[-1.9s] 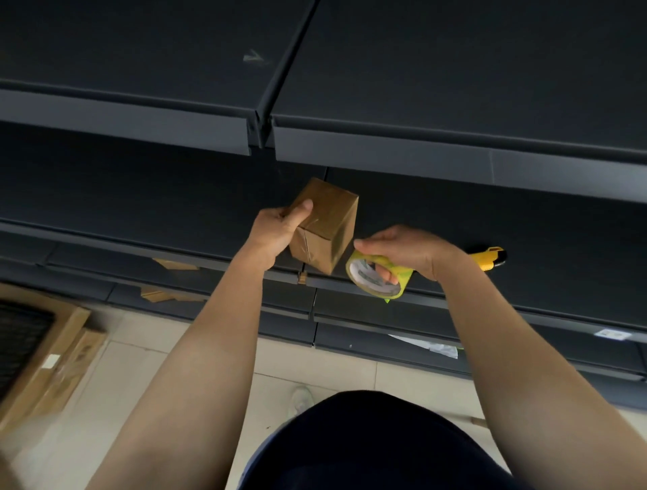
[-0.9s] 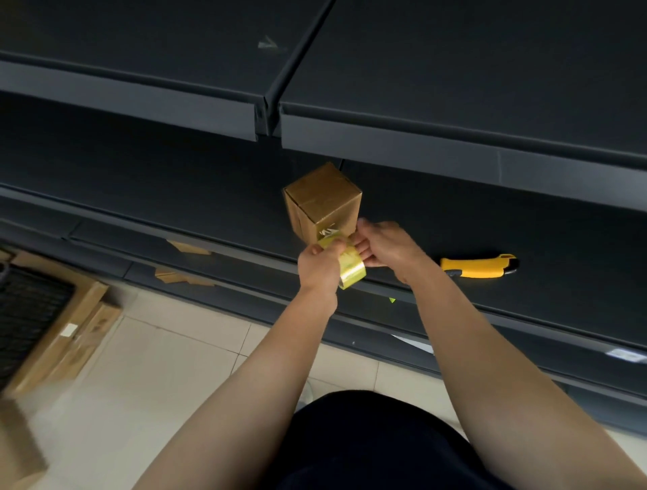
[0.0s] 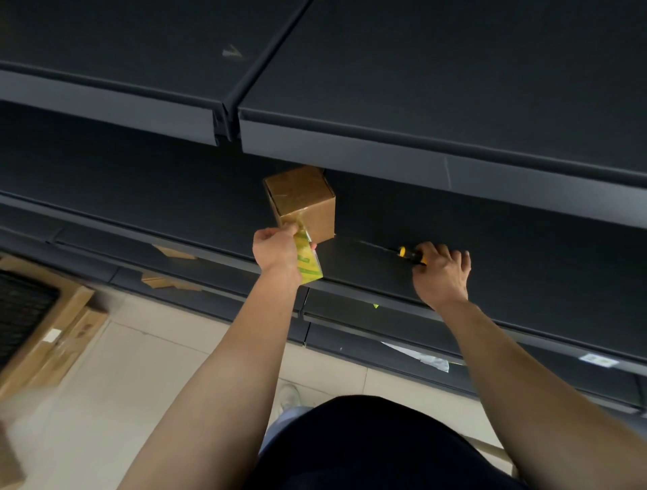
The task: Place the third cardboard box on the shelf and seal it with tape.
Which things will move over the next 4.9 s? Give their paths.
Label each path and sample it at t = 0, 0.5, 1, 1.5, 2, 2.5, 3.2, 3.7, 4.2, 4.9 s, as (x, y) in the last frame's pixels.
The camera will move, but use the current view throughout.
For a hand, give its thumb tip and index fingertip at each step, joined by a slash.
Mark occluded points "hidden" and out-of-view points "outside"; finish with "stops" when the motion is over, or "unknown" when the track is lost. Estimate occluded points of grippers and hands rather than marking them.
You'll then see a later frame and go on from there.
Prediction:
small cardboard box with white label: (301, 202) (301, 202) (301, 202) (301, 202) (289, 192) (296, 190) (303, 199) (303, 199) (309, 192) (316, 195)
yellow-green tape roll: (307, 257) (300, 254) (290, 251) (281, 249) (277, 248) (262, 250) (353, 251) (426, 265) (484, 274) (475, 280)
yellow utility knife: (425, 258) (375, 226) (360, 221) (396, 248) (403, 252) stops
left hand: (297, 224)/(284, 229) (296, 218)/(283, 225) (293, 217)/(283, 223) (287, 219)/(277, 215) (284, 217)/(278, 212) (259, 222)/(253, 219) (339, 247)/(336, 246) (389, 283)/(382, 283) (314, 214)/(301, 183) (312, 235)/(315, 213)
right hand: (420, 265)/(418, 247) (373, 230)/(368, 215) (364, 231)/(355, 213) (398, 259)/(399, 239) (294, 202)/(287, 179) (296, 207)/(302, 205) (340, 263)/(336, 262) (406, 282)/(406, 275) (451, 286)/(467, 266) (320, 185)/(323, 212)

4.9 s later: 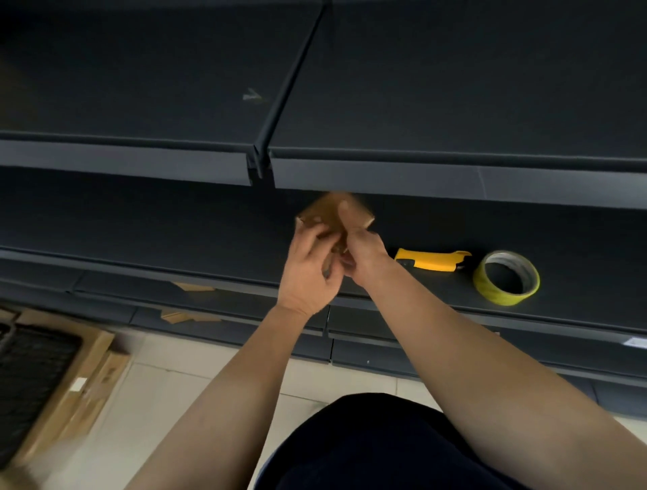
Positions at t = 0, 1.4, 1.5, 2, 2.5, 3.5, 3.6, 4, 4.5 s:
small cardboard box with white label: (334, 214) (337, 246) (337, 244) (332, 242) (324, 246) (331, 245) (332, 246) (347, 267) (348, 272)
left hand: (338, 255)/(337, 232) (307, 236)/(305, 245) (321, 239)/(304, 244) (278, 227)/(290, 227) (311, 240)/(294, 222) (333, 281)/(325, 245) (333, 273)/(333, 245) (345, 246)/(317, 233) (322, 228)/(318, 238)
right hand: (338, 205)/(341, 230) (363, 245)/(364, 250) (346, 247)/(359, 254) (370, 242)/(359, 259) (342, 239)/(340, 247) (345, 255)/(365, 252) (350, 247)/(368, 250) (354, 262)/(376, 256) (372, 258)/(372, 264)

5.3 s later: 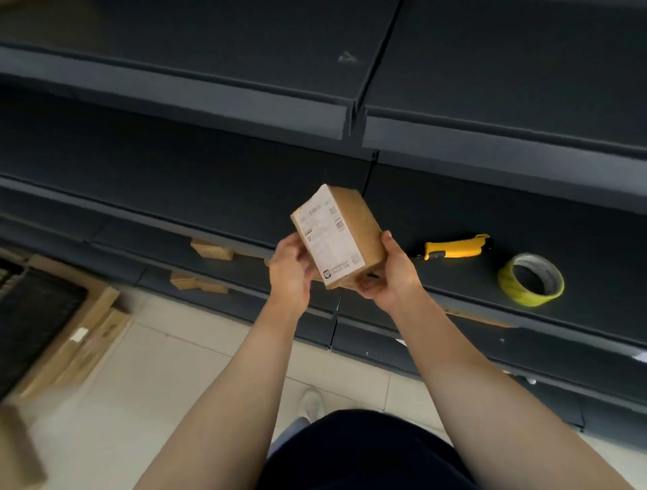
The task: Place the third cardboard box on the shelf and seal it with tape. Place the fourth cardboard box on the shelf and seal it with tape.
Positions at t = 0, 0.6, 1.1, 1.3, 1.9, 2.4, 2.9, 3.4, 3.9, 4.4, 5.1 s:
small cardboard box with white label: (339, 235) (219, 268) outside outside outside outside outside outside stops
left hand: (306, 247)/(312, 235) (237, 327)/(200, 296) outside outside outside outside outside outside (107, 173)/(131, 156) outside outside
right hand: (378, 232)/(365, 248) (230, 327)/(257, 258) outside outside outside outside outside outside (163, 200)/(207, 198) outside outside

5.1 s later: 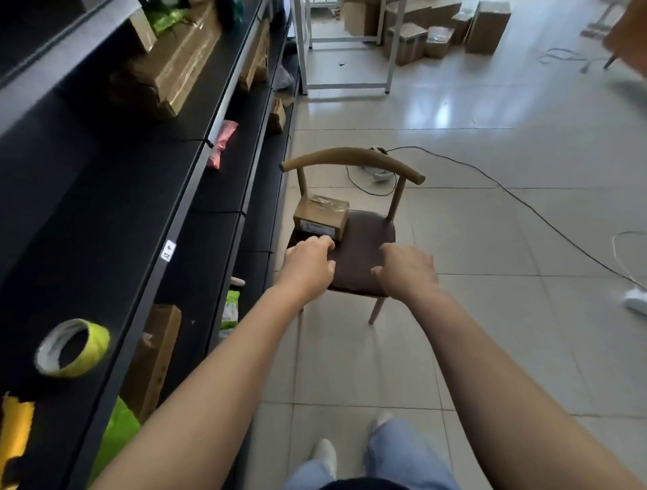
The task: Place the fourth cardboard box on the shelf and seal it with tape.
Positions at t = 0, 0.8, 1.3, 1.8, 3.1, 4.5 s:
wide flat cardboard box: (321, 217) (321, 217) (324, 216) (318, 196) outside outside
left hand: (333, 256)/(333, 240) (313, 197)/(309, 195) (308, 206)/(303, 211) (299, 189)/(294, 199) outside outside
right hand: (380, 263)/(383, 254) (345, 193)/(351, 195) (330, 207)/(339, 214) (329, 177)/(339, 178) outside/(30, 421) outside

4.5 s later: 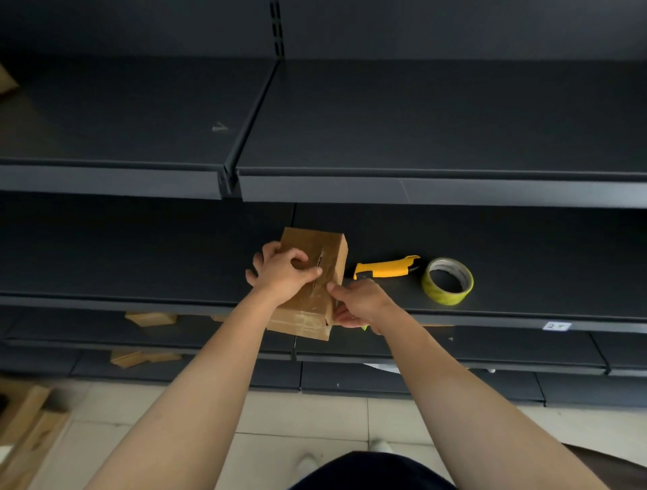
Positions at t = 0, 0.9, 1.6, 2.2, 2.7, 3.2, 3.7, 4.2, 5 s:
yellow-green tape roll: (448, 281) (448, 281) (448, 281) (448, 281) (448, 281) (451, 278) (384, 252) (361, 263) (368, 264)
wide flat cardboard box: (306, 283) (317, 269) (317, 261) (317, 262) (322, 261) stops
left hand: (319, 269)/(308, 258) (289, 245)/(292, 236) (306, 256)/(281, 251) (298, 258)/(284, 248) (302, 252)/(286, 248) (297, 250)/(285, 245) (375, 248)/(368, 230) (347, 257)/(347, 255) (360, 253)/(358, 250)
right hand: (328, 283)/(331, 298) (341, 252)/(370, 255) (326, 254)/(360, 246) (334, 257)/(356, 249) (363, 254)/(371, 248) (453, 301)/(451, 284) (387, 255)/(380, 258) (355, 265)/(362, 274) (370, 262)/(368, 269)

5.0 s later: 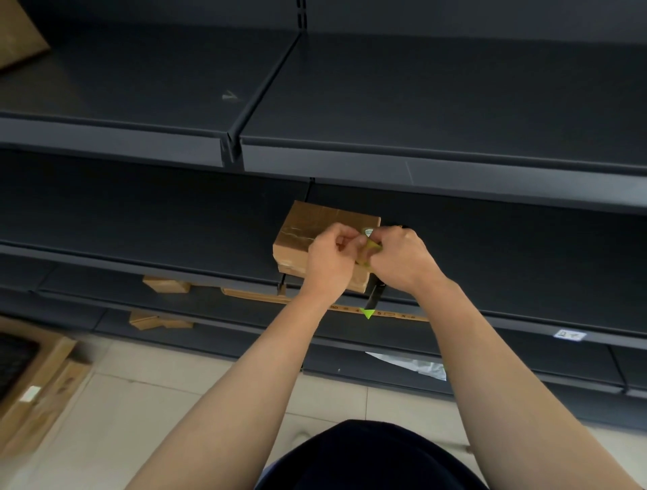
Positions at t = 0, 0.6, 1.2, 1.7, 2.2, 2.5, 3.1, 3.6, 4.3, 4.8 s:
yellow-green tape roll: (370, 249) (393, 247) (407, 257) (399, 261) (398, 263) (398, 267) (378, 290) (370, 302) (347, 300) (337, 293)
yellow utility knife: (376, 292) (376, 292) (376, 292) (376, 292) (376, 292) (376, 292) (376, 292) (376, 292) (376, 292) (432, 246)
wide flat cardboard box: (321, 242) (321, 242) (321, 242) (321, 242) (321, 242) (330, 241) (330, 241) (327, 239) (331, 230) (342, 229)
left hand: (363, 237)/(361, 234) (306, 207)/(311, 209) (268, 215)/(272, 221) (277, 228)/(276, 230) (272, 240)/(267, 241) (313, 224)/(283, 226) (316, 235)/(309, 244) (360, 274)/(354, 284) (333, 271)/(324, 275) (329, 264)/(323, 267)
right hand: (372, 247)/(369, 254) (359, 224)/(392, 243) (371, 236)/(402, 246) (371, 242)/(400, 255) (371, 241)/(396, 255) (371, 242)/(397, 255) (358, 253)/(378, 268) (356, 260)/(361, 277) (339, 251)/(351, 227) (413, 270)/(390, 239)

